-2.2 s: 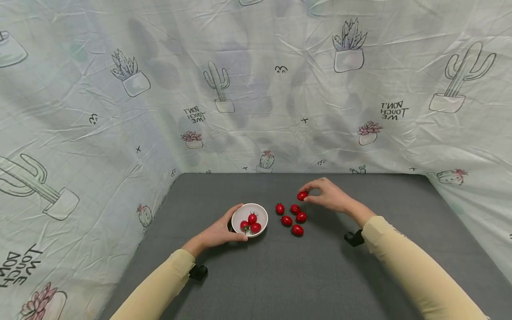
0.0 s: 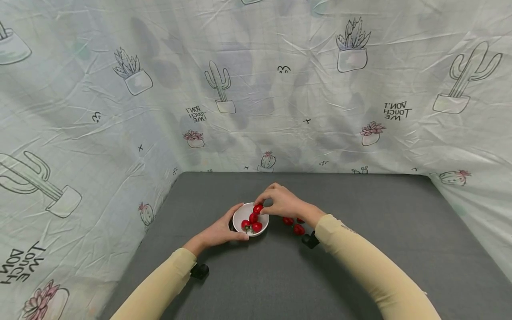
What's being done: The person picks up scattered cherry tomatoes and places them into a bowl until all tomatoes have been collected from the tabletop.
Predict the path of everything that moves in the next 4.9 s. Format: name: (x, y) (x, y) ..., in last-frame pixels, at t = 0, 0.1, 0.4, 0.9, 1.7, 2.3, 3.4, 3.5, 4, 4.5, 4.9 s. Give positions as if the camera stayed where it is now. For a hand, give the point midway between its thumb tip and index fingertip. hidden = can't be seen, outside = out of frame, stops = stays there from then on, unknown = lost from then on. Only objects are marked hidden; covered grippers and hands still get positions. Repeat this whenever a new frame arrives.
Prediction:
red cherry tomato: (258, 209) (258, 210) (259, 217) stops
right hand: (254, 211) (254, 212) (255, 212) (258, 208) (270, 200) (287, 200) (300, 225) (300, 227) (297, 231) (297, 232) (299, 236)

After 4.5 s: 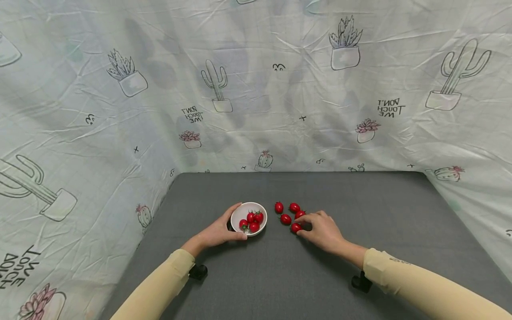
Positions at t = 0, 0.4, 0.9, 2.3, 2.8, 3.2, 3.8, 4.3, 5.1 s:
red cherry tomato: (296, 228) (299, 232) (298, 233) (298, 217) (280, 207) (271, 204) (263, 203) (257, 202) (250, 209)
right hand: (294, 230) (296, 234) (296, 236) (294, 219) (278, 208) (268, 205) (260, 205) (253, 204) (247, 212)

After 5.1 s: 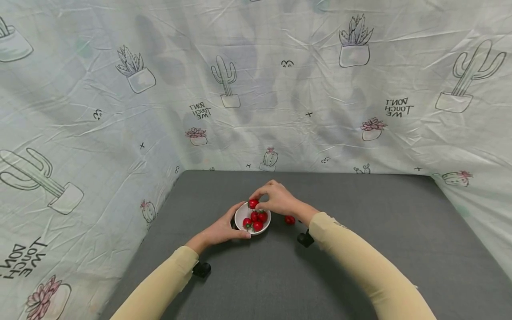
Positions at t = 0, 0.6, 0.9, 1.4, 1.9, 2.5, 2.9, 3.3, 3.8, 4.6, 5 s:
right hand: (250, 206) (247, 208) (247, 209) (249, 206) (263, 201) (283, 197) (292, 199) (297, 208) (302, 216) stops

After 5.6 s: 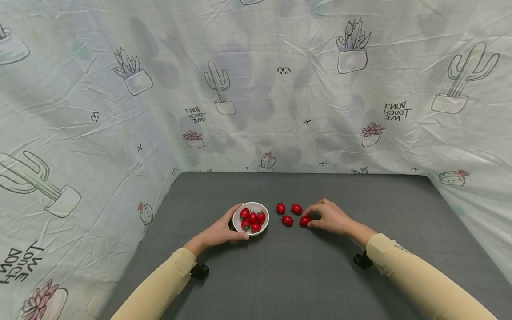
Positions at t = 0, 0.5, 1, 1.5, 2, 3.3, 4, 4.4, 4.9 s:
red cherry tomato: (305, 220) (304, 220) (305, 216) (299, 202) (285, 198) (261, 201) (252, 206) (251, 209) (253, 218)
right hand: (304, 222) (304, 223) (304, 218) (297, 204) (283, 199) (259, 204) (250, 209) stops

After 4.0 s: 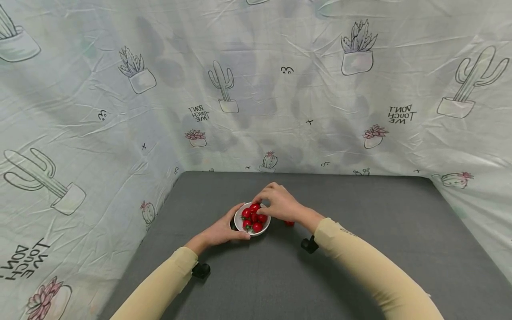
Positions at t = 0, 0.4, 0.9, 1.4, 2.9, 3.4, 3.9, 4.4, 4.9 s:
red cherry tomato: (254, 207) (253, 210) (255, 218) stops
right hand: (252, 210) (250, 213) (253, 210) (260, 204) (293, 195) (297, 202) (297, 208) stops

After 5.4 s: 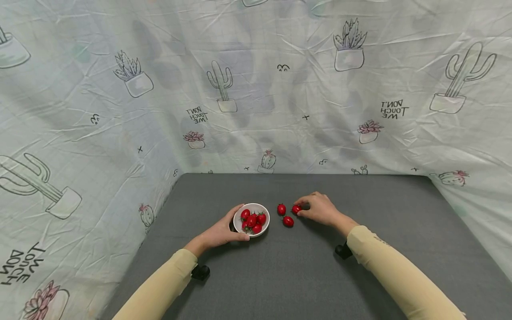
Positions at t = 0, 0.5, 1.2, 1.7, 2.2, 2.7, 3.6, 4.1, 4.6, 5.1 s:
red cherry tomato: (296, 209) (296, 209) (294, 198) (288, 195) (278, 193) (269, 192) (256, 195) (254, 200) (254, 202) (254, 207)
right hand: (294, 211) (295, 211) (292, 200) (286, 195) (276, 195) (267, 194) (254, 196) (251, 202) stops

